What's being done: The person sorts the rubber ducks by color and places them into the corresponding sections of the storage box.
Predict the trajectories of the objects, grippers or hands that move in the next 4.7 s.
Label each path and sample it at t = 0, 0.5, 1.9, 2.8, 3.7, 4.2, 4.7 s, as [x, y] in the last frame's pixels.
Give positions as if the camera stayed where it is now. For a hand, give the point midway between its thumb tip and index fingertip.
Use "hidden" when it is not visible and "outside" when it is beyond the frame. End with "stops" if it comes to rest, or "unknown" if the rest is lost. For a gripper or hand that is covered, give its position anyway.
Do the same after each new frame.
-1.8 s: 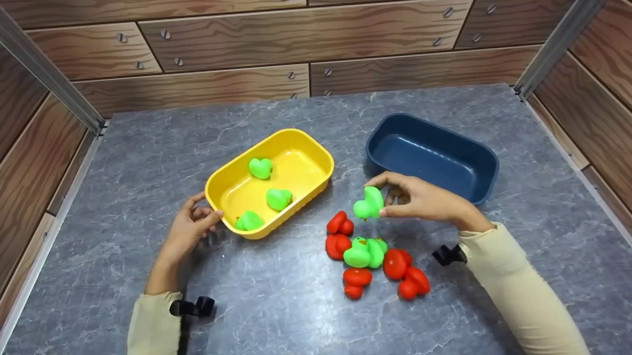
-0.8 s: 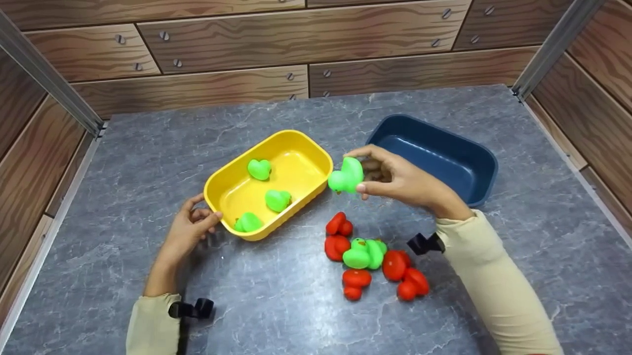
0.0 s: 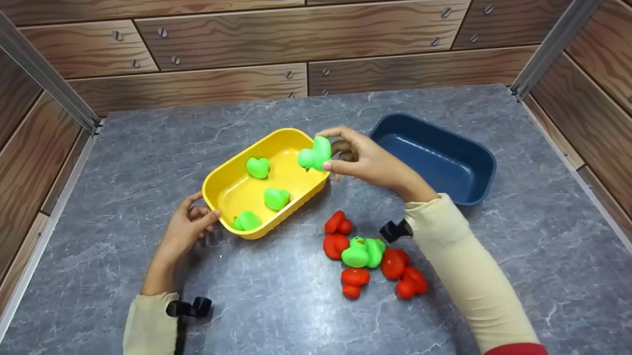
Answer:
green rubber duck: [316, 155] [296, 156] [282, 152] stops
right hand: [328, 159] [310, 159] [309, 158] [345, 204] [360, 247] [361, 255] [364, 258]

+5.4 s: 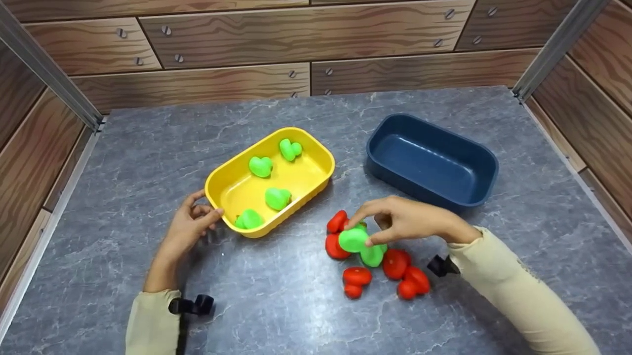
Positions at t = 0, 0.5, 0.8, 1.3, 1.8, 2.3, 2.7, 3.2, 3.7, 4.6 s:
green rubber duck: [354, 239] [343, 224] [332, 209] [323, 182] [313, 167] [311, 161] [311, 158] [301, 186] stops
right hand: [365, 242] [356, 226] [347, 212] [338, 187] [328, 172] [323, 165] [323, 164] [326, 167] [340, 187] [376, 237]

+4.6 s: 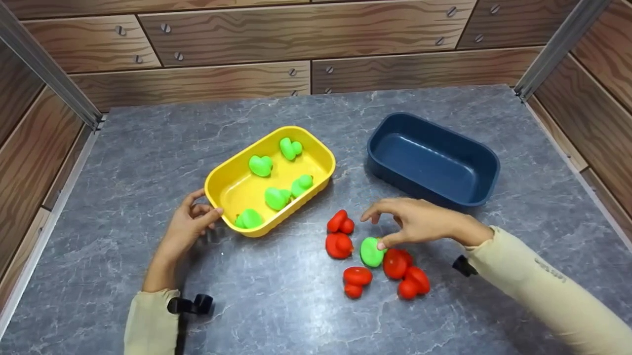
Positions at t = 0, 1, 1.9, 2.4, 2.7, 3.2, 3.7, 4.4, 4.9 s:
green rubber duck: [372, 251] [374, 252] [375, 246] [373, 240] [371, 231] [365, 218] [345, 204] [319, 175] [304, 166]
right hand: [376, 237] [379, 255] [381, 249] [379, 242] [379, 235] [376, 223] [357, 211] [331, 183] [317, 173]

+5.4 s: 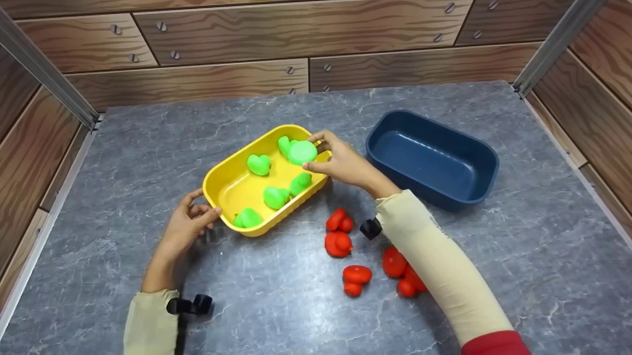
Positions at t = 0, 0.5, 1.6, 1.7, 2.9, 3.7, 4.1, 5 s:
green rubber duck: [302, 153] [307, 151] [304, 168] stops
left hand: [226, 203] [226, 203] [227, 203] [227, 203] [213, 189] [264, 200] [286, 203] [318, 217]
right hand: [315, 160] [320, 158] [327, 158] [329, 158] [401, 155] [456, 159] [482, 167] [494, 179]

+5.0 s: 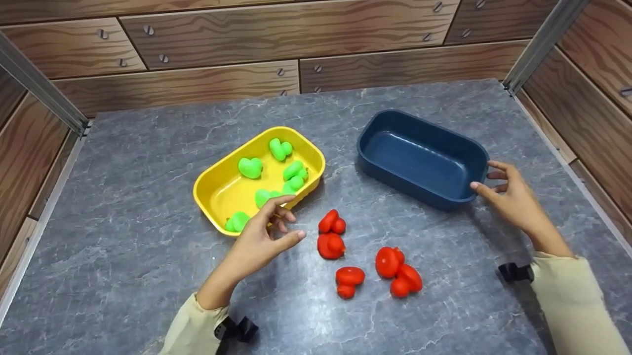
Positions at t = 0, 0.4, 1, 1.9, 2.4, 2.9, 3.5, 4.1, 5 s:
red rubber duck: [331, 247] [331, 247] [331, 247] [331, 247] [332, 247] [332, 250] [340, 244] [355, 214] [392, 179]
left hand: [310, 219] [321, 225] [332, 241] [338, 250] [341, 250] [339, 252] [348, 247] [361, 219] [397, 187]

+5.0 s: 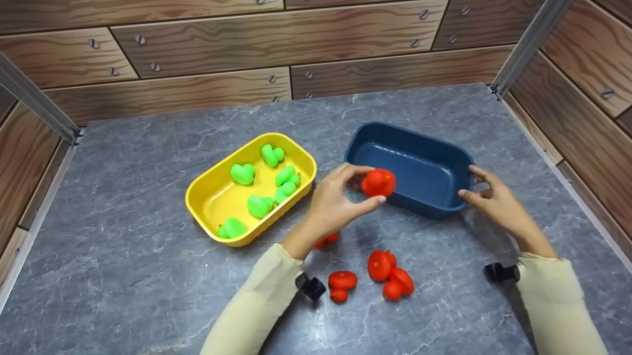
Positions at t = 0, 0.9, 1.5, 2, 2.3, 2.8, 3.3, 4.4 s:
red rubber duck: [378, 183] [396, 165] [400, 169] [376, 178] stops
left hand: [386, 190] [404, 172] [409, 174] [409, 173] [408, 174] [411, 181] [387, 201] [347, 234]

